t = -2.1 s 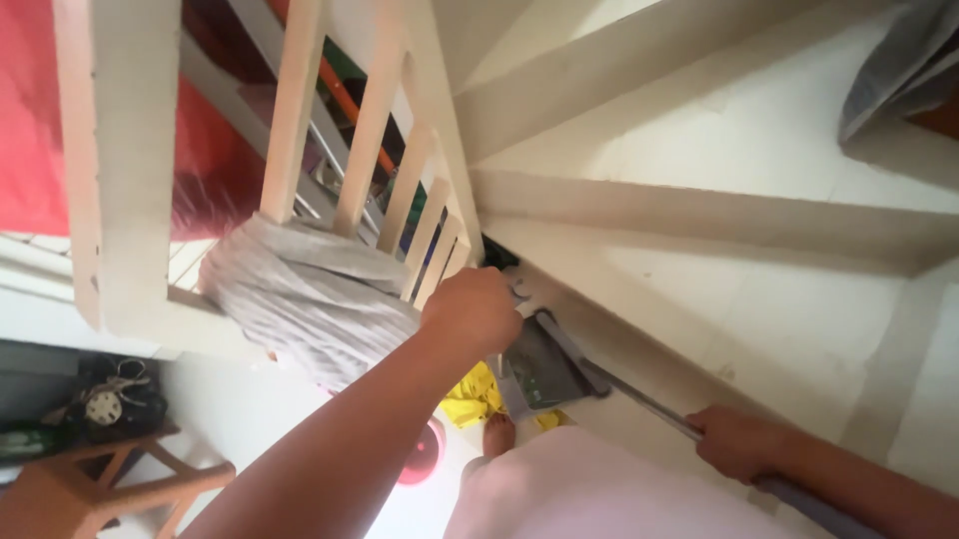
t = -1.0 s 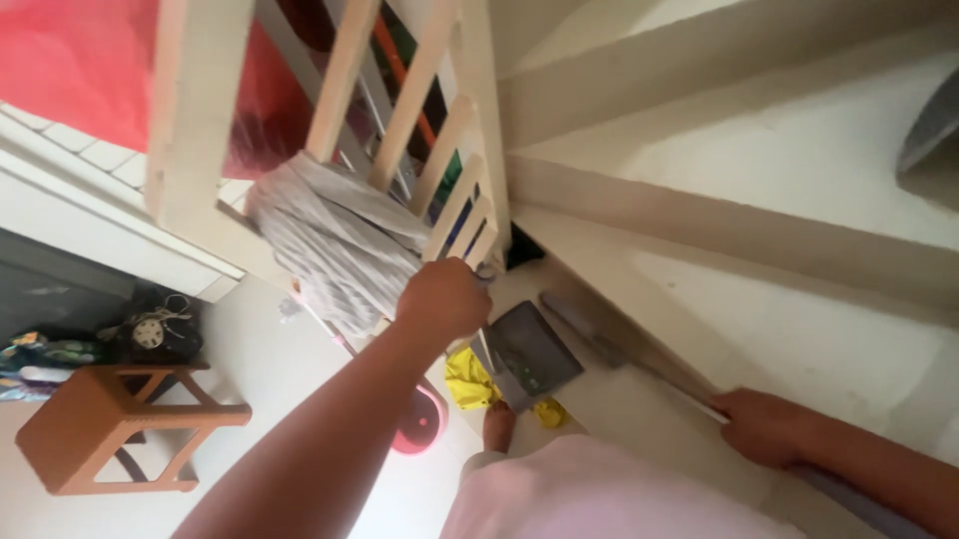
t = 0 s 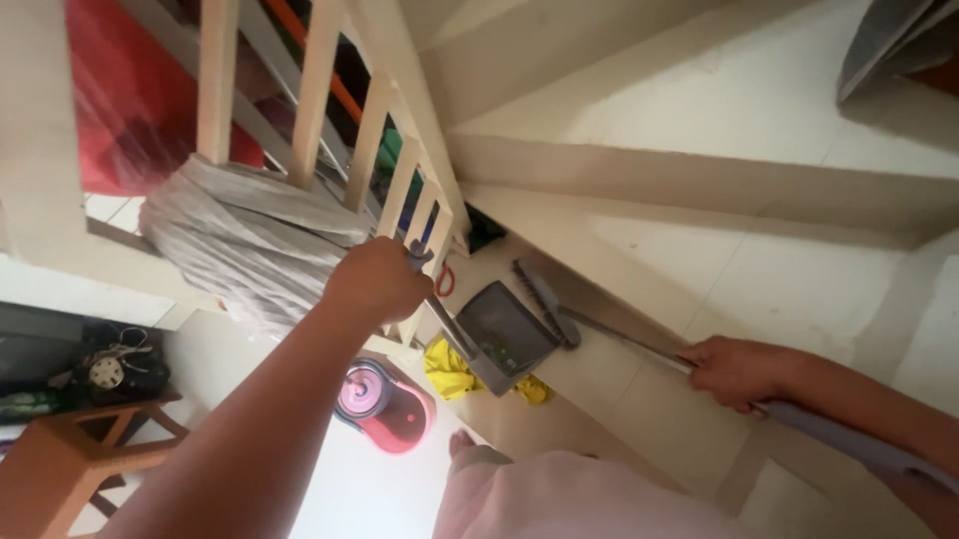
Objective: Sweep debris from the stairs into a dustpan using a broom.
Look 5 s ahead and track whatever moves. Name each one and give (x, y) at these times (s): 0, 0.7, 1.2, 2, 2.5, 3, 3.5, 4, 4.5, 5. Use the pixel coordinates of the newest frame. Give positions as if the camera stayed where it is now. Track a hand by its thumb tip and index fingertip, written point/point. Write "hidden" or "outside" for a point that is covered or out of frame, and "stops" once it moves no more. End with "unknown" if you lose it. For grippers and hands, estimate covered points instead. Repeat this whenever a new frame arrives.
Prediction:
grey broom with metal handle: (637, 344) (663, 348) (705, 512) outside outside outside outside outside outside outside
grey long-handled dustpan: (499, 337) (461, 338) (431, 460) outside outside outside outside outside outside outside
left hand: (425, 286)/(402, 277) (378, 235)/(341, 233) (383, 350)/(355, 327) outside outside outside outside outside outside outside
right hand: (696, 384)/(682, 382) (759, 419)/(737, 388) outside outside outside outside outside outside outside outside

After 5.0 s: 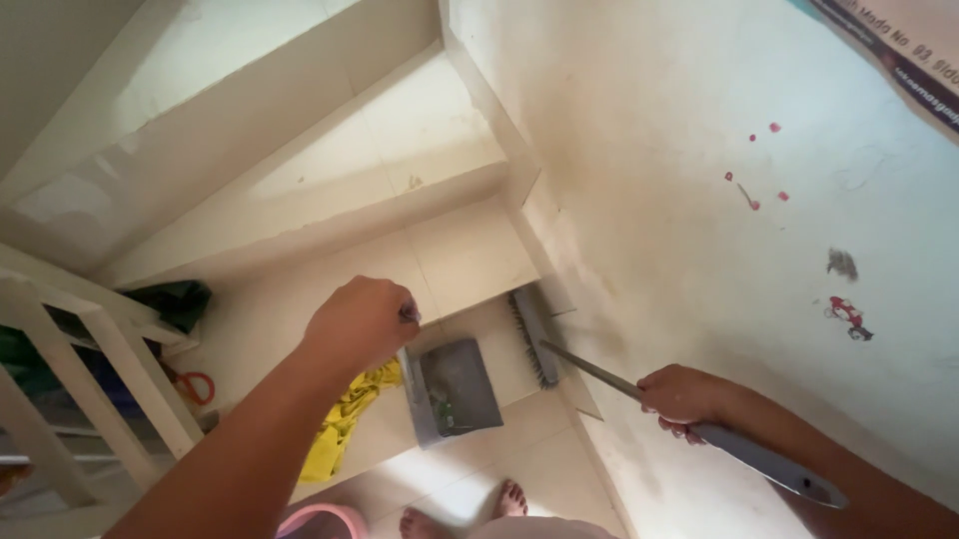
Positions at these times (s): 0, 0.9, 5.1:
grey long-handled dustpan: (453, 391) (454, 355) (384, 263)
left hand: (410, 329)/(409, 320) (432, 282)/(416, 269) (320, 160)/(355, 209)

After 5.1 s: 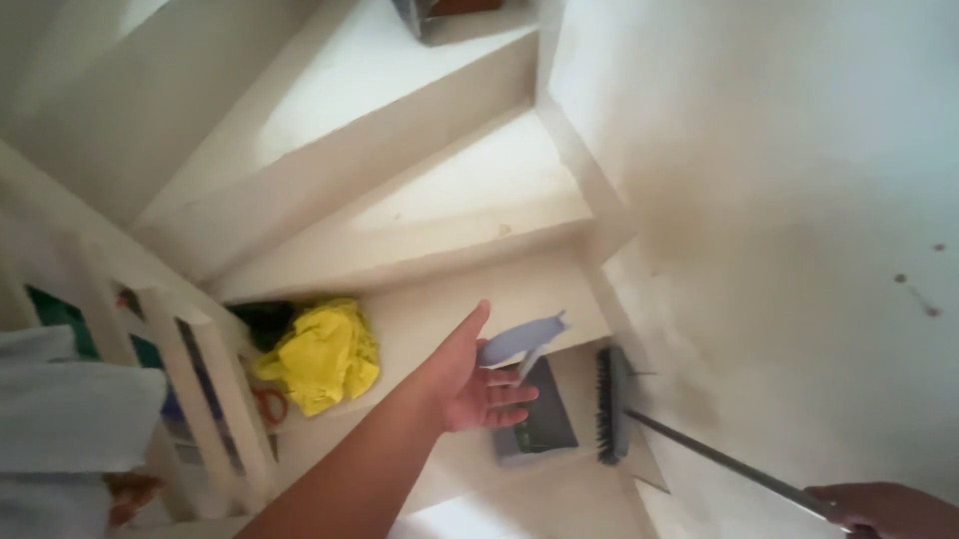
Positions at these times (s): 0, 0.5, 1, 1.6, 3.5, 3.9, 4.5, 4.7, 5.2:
grey broom with metal handle: hidden (740, 482) (762, 489) (697, 482) (426, 390) (509, 378) (517, 379) (462, 390) (512, 370)
grey long-handled dustpan: (529, 415) (572, 443) (592, 474) outside hidden (432, 523) (424, 507) (407, 536) (416, 526)
left hand: (481, 309)/(495, 346) (544, 343)/(533, 348) (553, 410)/(540, 395) outside unknown

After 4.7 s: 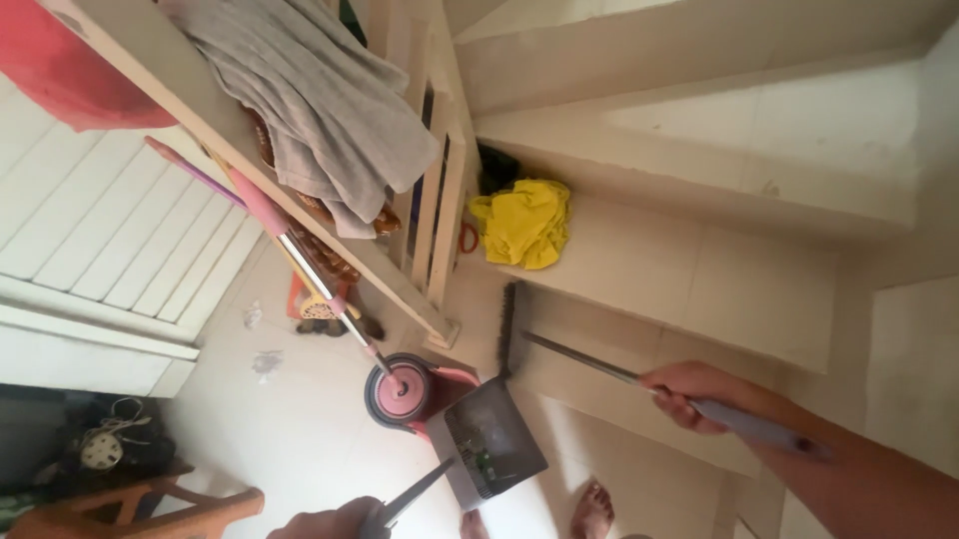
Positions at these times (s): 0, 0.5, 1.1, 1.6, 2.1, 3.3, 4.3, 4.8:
grey broom with metal handle: (602, 367) (662, 386) (761, 473) (680, 435) (711, 486) (711, 477) (700, 478) (691, 473)
grey long-handled dustpan: (484, 443) (497, 442) (515, 425) (474, 400) (491, 348) (520, 319) (555, 314) (575, 313)
left hand: (376, 526)/(380, 505) (381, 514)/(386, 505) (376, 462)/(380, 437) (336, 403)/(351, 389) (364, 331)/(383, 296) (439, 253)/(423, 238) (493, 278)/(492, 261) (546, 257)/(540, 244)
right hand: (642, 380)/(663, 393) (702, 398)/(723, 412) (832, 519)/outside (726, 471)/(742, 489) (750, 534)/outside (713, 536)/outside (693, 536)/outside unknown

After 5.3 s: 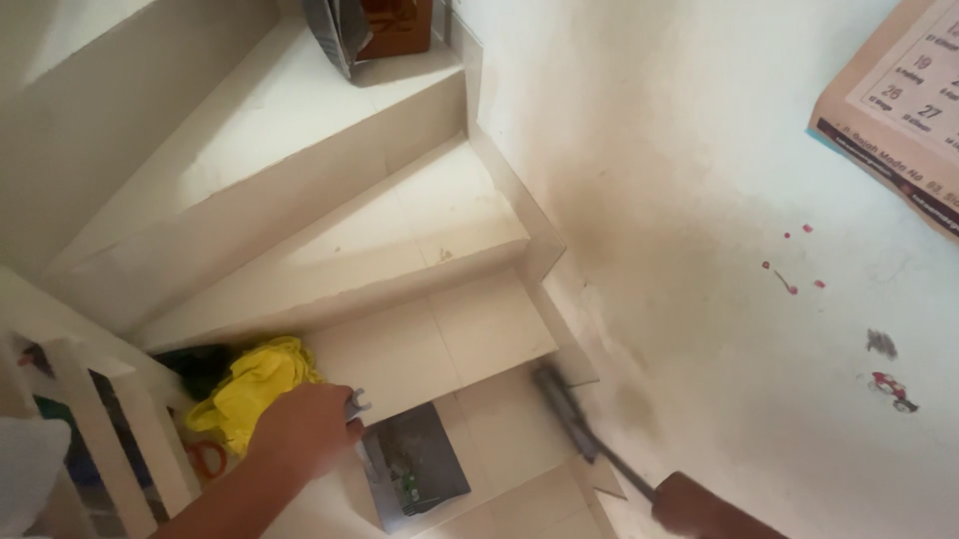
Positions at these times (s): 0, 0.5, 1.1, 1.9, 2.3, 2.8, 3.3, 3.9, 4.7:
grey broom with metal handle: (570, 475) (564, 477) (577, 466) (548, 470) (564, 471) (582, 464) (540, 486) (592, 458) (593, 437)
grey long-handled dustpan: (414, 464) (430, 453) (439, 450) (433, 445) (437, 449) (429, 458) (426, 455) (434, 464) (424, 474)
left hand: (357, 429)/(343, 416) (372, 416)/(359, 405) (381, 405)/(368, 394) (389, 397)/(378, 387) (393, 398)/(381, 386) (387, 405)/(377, 394) (389, 403)/(377, 391) (393, 422)/(384, 410) (373, 437)/(360, 426)

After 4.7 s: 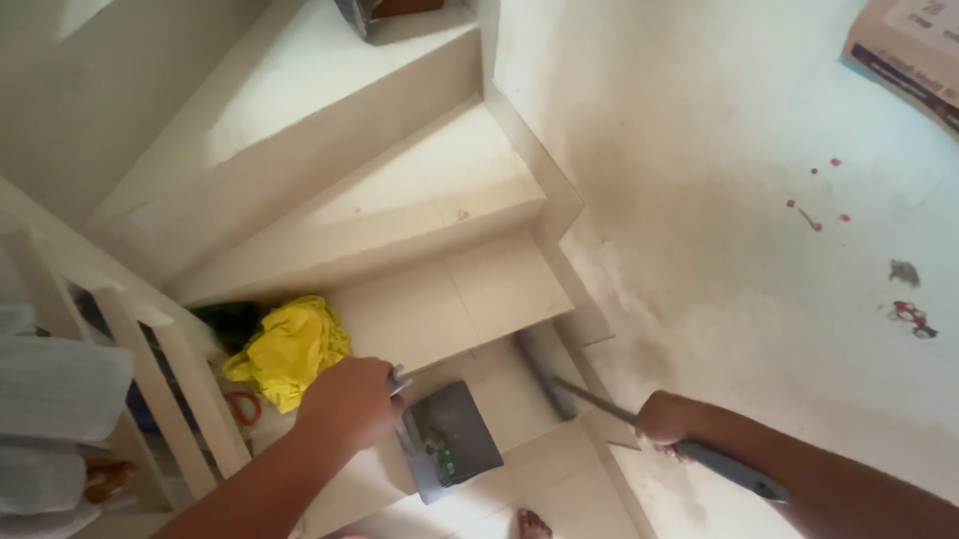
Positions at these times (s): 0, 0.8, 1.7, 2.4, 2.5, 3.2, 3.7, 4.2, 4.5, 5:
grey broom with metal handle: (611, 409) (492, 456) (462, 458) (469, 449) (463, 445) (476, 368) (475, 320) (440, 361) (447, 345) (434, 332)
grey long-handled dustpan: (448, 440) (368, 452) (300, 477) (300, 481) (302, 481) (366, 467) (413, 476) (436, 474) (425, 472) (437, 467)
left hand: (397, 403)/(383, 393) (298, 419)/(284, 405) (223, 455)/(211, 434) (221, 461)/(211, 444) (225, 460)/(213, 442) (289, 518)/(278, 506) outside outside outside outside
right hand: (640, 435)/(651, 446) (547, 495)/(552, 494) (514, 478)/(518, 476) (522, 467)/(525, 459) (515, 460)/(519, 458) (512, 359)/(519, 358) (503, 303)/(517, 293) (462, 350)/(478, 338) (466, 332)/(478, 323) (457, 315)/(470, 304)

